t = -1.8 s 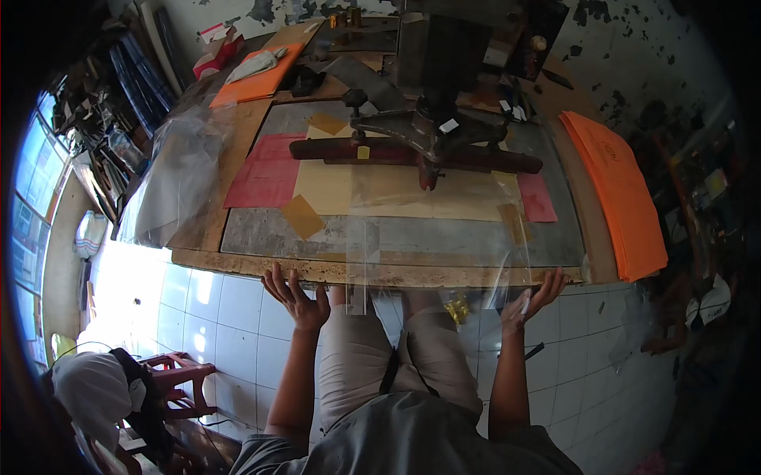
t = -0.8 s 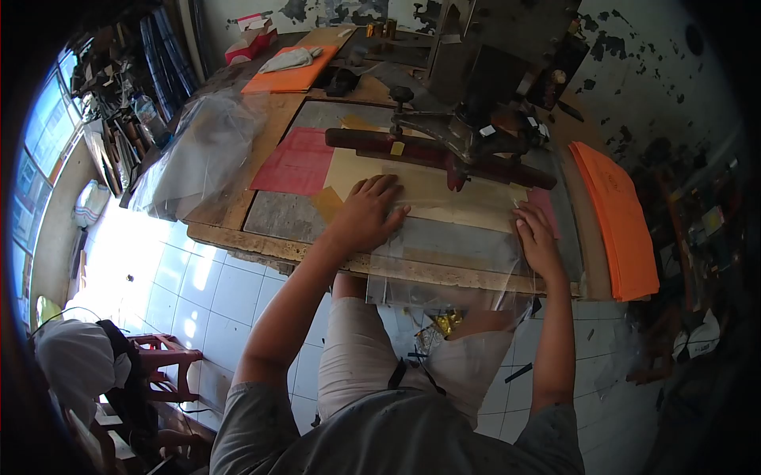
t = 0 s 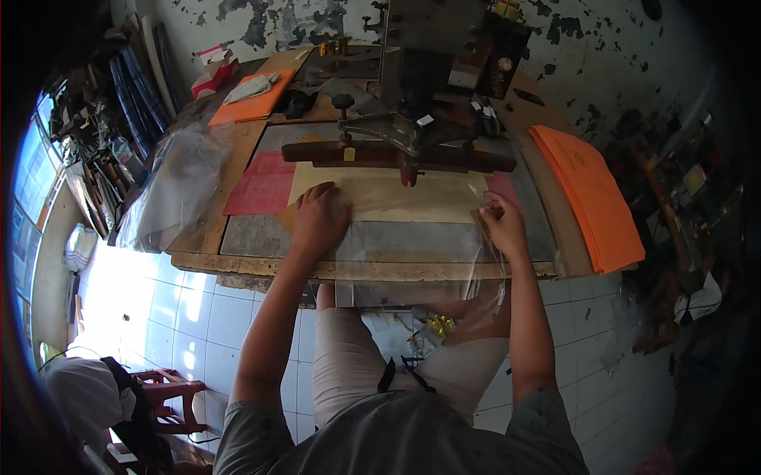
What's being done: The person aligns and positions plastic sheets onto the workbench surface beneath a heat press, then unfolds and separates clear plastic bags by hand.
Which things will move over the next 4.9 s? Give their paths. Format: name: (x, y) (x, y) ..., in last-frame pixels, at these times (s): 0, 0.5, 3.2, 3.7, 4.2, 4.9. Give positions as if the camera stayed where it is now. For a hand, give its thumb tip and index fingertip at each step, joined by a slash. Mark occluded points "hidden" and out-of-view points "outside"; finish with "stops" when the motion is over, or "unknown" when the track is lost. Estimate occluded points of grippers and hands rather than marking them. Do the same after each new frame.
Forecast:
clear plastic sheet: (413, 243) (430, 250) hidden (464, 220) (470, 244) (458, 263)
right hand: (483, 210)/(487, 196) (516, 250)/(520, 226) unknown

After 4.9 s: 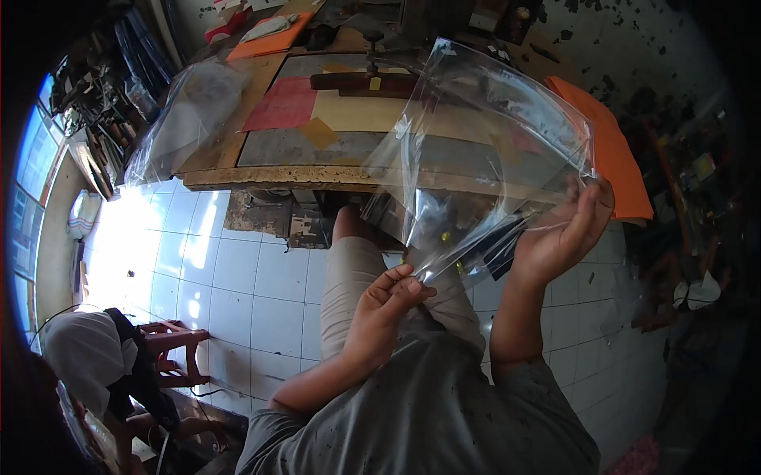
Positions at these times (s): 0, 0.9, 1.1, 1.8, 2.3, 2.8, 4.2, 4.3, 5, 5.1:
clear plastic sheet: (482, 160) (373, 295) (412, 255) (445, 247) (470, 246) (468, 243) (442, 221) (444, 221) (437, 217) (437, 212)
left hand: (411, 284)/(413, 275) (221, 300)/(240, 291) (320, 242)/(329, 247) (412, 216)/(421, 199) (466, 222)/(488, 198) (465, 217)/(472, 193) (405, 190)/(391, 178) (406, 189)/(392, 178) (408, 185)/(404, 171) (409, 185)/(405, 170)
right hand: (596, 193)/(592, 175) (496, 263)/(506, 239) (503, 221)/(511, 206) (508, 220)/(503, 223) (489, 225)/(489, 198) (506, 182)/(501, 169) (495, 86)/(492, 82) (494, 87)/(490, 82) (536, 84)/(528, 80) (543, 82)/(538, 81)

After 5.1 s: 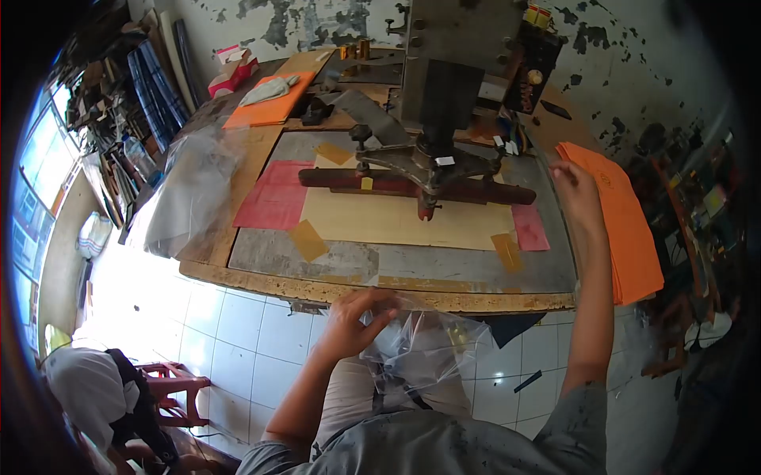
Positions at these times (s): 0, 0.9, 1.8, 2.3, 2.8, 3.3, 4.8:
clear plastic sheet: (422, 344) (422, 376) (434, 360) (432, 356) (428, 375) (395, 369) (391, 392)
left hand: (395, 314)/(391, 299) (426, 351)/(421, 334) (361, 350)/(350, 343) (340, 328)/(326, 316) (404, 355)/(402, 337) (383, 334)/(379, 332) (382, 361)/(394, 383)
right hand: (554, 174)/(549, 170) (464, 326)/(458, 315) (516, 298)/(509, 291) (528, 287)/(521, 277) (452, 347)/(464, 336) (420, 367)/(429, 333) (450, 373)/(441, 366)

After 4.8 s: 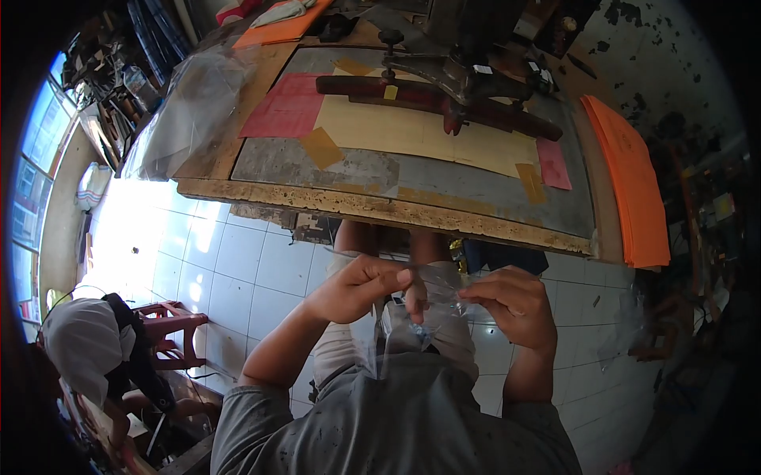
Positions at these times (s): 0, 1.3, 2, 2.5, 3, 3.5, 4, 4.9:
clear plastic sheet: (410, 315) (437, 336) (483, 312) (484, 309) (476, 306) (467, 278) (473, 272) (483, 256)
left hand: (405, 275)/(415, 304) (451, 285)/(471, 269) (401, 285)/(388, 274) (359, 237)/(349, 209) (332, 187)/(327, 165) (342, 192)/(342, 175) (375, 175)/(376, 161) (392, 143)/(405, 134)
right hand: (474, 298)/(468, 287) (483, 286)/(488, 262) (565, 238)/(562, 228) (598, 217)/(591, 203) (598, 201)/(590, 190) (607, 193)/(598, 185) (620, 192)/(608, 183) (638, 194)/(624, 190)

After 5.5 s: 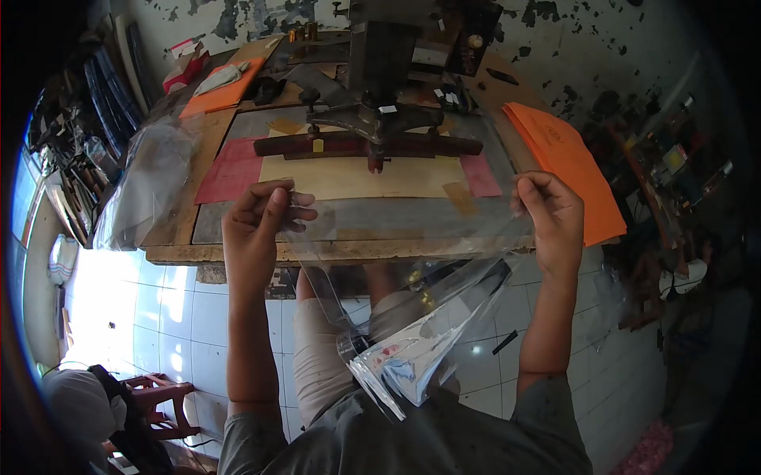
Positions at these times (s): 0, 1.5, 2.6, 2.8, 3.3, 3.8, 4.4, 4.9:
clear plastic sheet: (407, 285) (400, 281) (389, 261) (381, 238) (380, 231) (385, 224) (388, 215) (384, 212)
left hand: (280, 190)/(291, 184) (263, 187)/(271, 181) (319, 181)/(313, 179) (317, 169)/(311, 166) (316, 175)/(314, 174) (316, 173)/(317, 169) (319, 164)/(320, 159) (319, 163)/(321, 157)
right hand: (521, 181)/(513, 179) (492, 194)/(486, 192) (444, 174)/(448, 170) (435, 170)/(440, 163) (439, 175)/(436, 170) (445, 180)/(437, 166) (445, 171)/(437, 159) (445, 168)/(437, 158)

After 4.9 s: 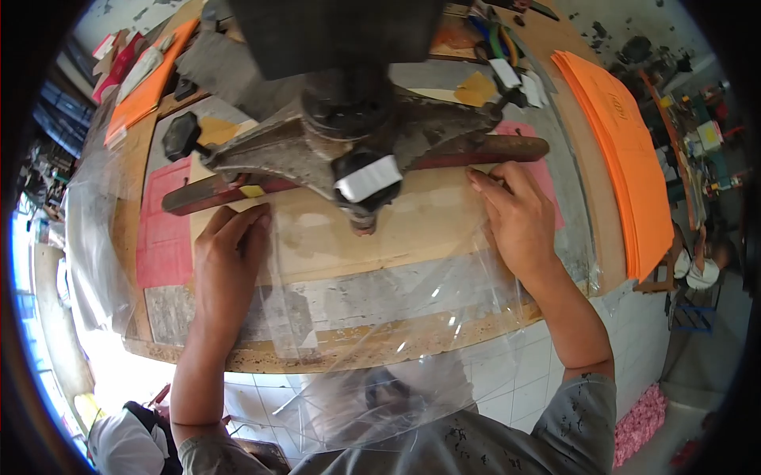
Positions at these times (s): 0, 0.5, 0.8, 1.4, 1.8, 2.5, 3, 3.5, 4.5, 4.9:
left hand: (263, 221)/(265, 205) (256, 232)/(258, 212) (258, 230)/(259, 210) (257, 232)/(259, 212) (257, 232)/(258, 212) (257, 231)/(258, 210) (257, 233)/(259, 218) (257, 236)/(258, 220) (257, 362)/(217, 355) (257, 360)/(216, 359)
right hand: (487, 194)/(475, 176) (480, 190)/(475, 176) (480, 188)/(468, 169) (480, 187)/(469, 167) (480, 188)/(473, 170) (480, 189)/(470, 173) (482, 191)/(473, 178) (482, 192)/(477, 181) (563, 324)/(576, 282) (559, 326)/(572, 284)

